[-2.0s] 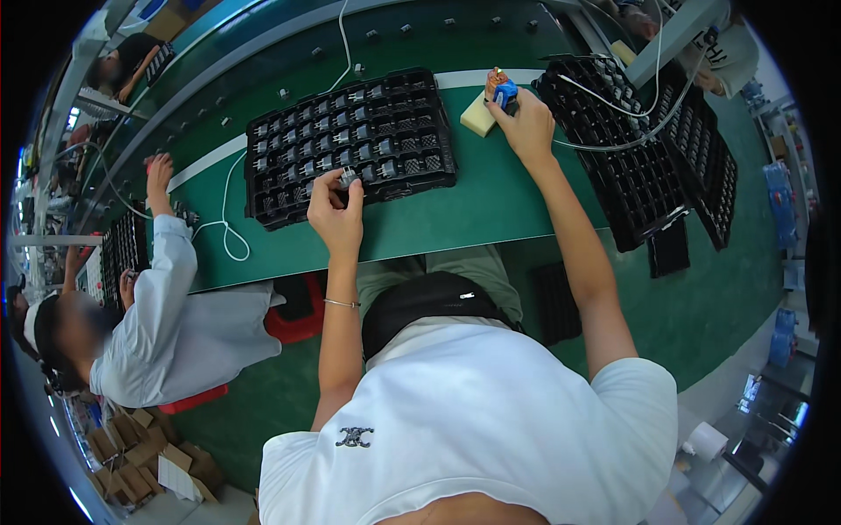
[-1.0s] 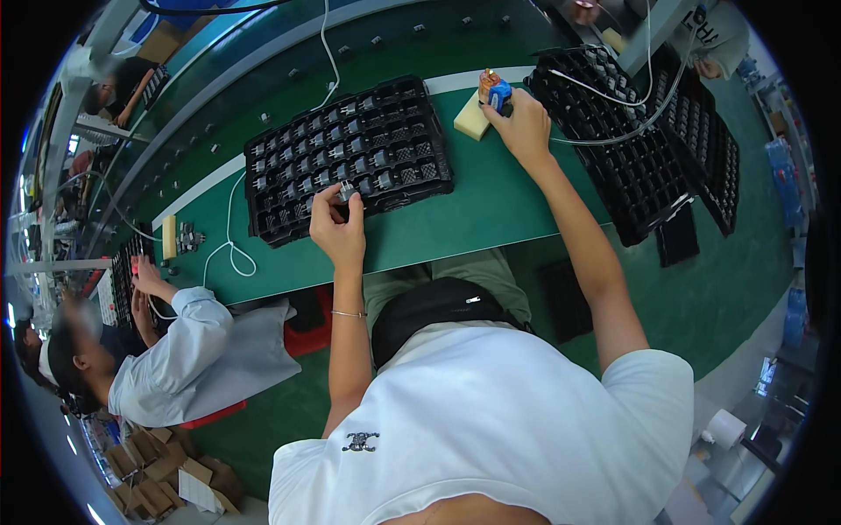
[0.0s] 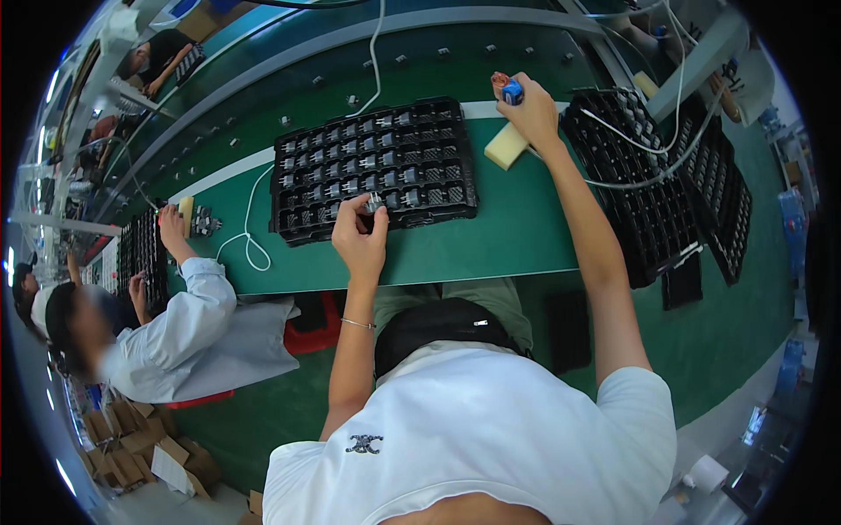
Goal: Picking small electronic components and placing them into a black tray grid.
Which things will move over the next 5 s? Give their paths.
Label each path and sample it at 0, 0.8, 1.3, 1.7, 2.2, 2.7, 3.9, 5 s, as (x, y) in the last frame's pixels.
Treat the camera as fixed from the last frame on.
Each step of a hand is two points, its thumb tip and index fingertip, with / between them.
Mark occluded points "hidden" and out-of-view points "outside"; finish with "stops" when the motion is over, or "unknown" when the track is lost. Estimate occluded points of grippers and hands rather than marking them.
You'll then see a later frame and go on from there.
blue and orange handheld tool: (509, 89) (456, 83) (453, 155) (449, 165) (520, 126) (518, 127) (521, 110) (462, 162)
small gray plug component: (373, 203) (380, 183) (426, 181) (428, 185) (499, 148) hidden hidden hidden
small gray plug component: hidden hidden hidden hidden hidden (274, 176) (333, 199) (434, 182)
left hand: (378, 207)/(367, 198) (388, 191)/(378, 179) (431, 188)/(418, 177) (432, 191)/(419, 182) (279, 179)/(275, 175) (273, 180)/(270, 183) (310, 193)/(345, 185) (437, 189)/(420, 176)
right hand: (500, 101)/(513, 86) (446, 88)/(449, 92) (440, 156)/(431, 150) (442, 161)/(428, 160) (508, 124)/(519, 115) (505, 133)/(524, 117) (506, 116)/(518, 101) (451, 162)/(440, 151)

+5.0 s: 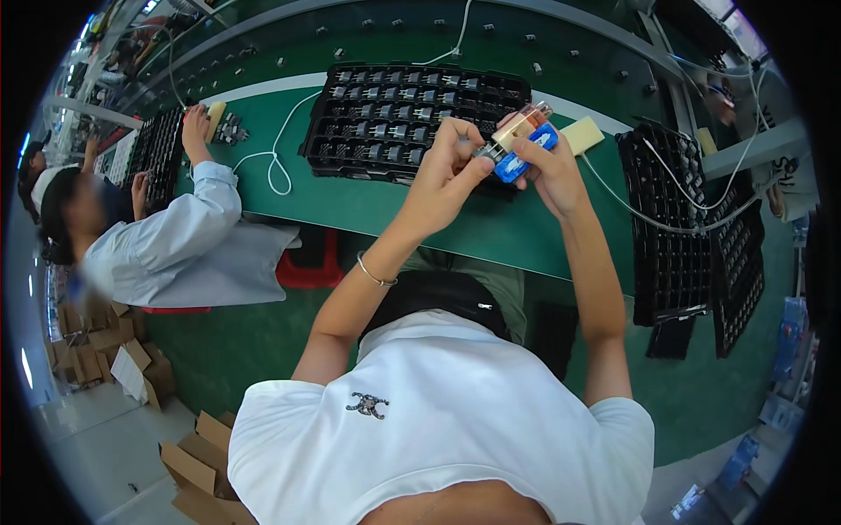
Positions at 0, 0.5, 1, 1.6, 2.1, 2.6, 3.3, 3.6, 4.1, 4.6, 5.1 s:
blue and orange handheld tool: (523, 143) (580, 137) (591, 137) (594, 135) (575, 76) (568, 65) (523, 135) (587, 134) (593, 134) (595, 135) (587, 137)
small gray plug component: (489, 152) (552, 149) hidden hidden hidden hidden hidden hidden hidden hidden hidden
small gray plug component: hidden hidden (327, 90) (359, 82) (406, 115) (454, 124) (494, 142) (560, 147) hidden hidden hidden
small gray plug component: hidden hidden hidden hidden hidden hidden hidden hidden (335, 76) (354, 62) (420, 125)
left hand: (491, 160)/(477, 143) (369, 97)/(360, 90) (321, 93)/(317, 91) (345, 84)/(353, 80) (389, 106)/(413, 109) (445, 121)/(449, 118) (495, 155)/(484, 136) (370, 89)/(365, 81) (331, 74)/(326, 74) (341, 58)/(353, 57) (412, 104)/(428, 117)
right hand: (514, 139)/(503, 126) (566, 135)/(573, 125) (576, 140)/(598, 127) (579, 138)/(598, 129) (564, 79)/(580, 70) (552, 70)/(566, 57) (514, 140)/(502, 127) (570, 136)/(574, 129) (579, 137)/(600, 128) stops

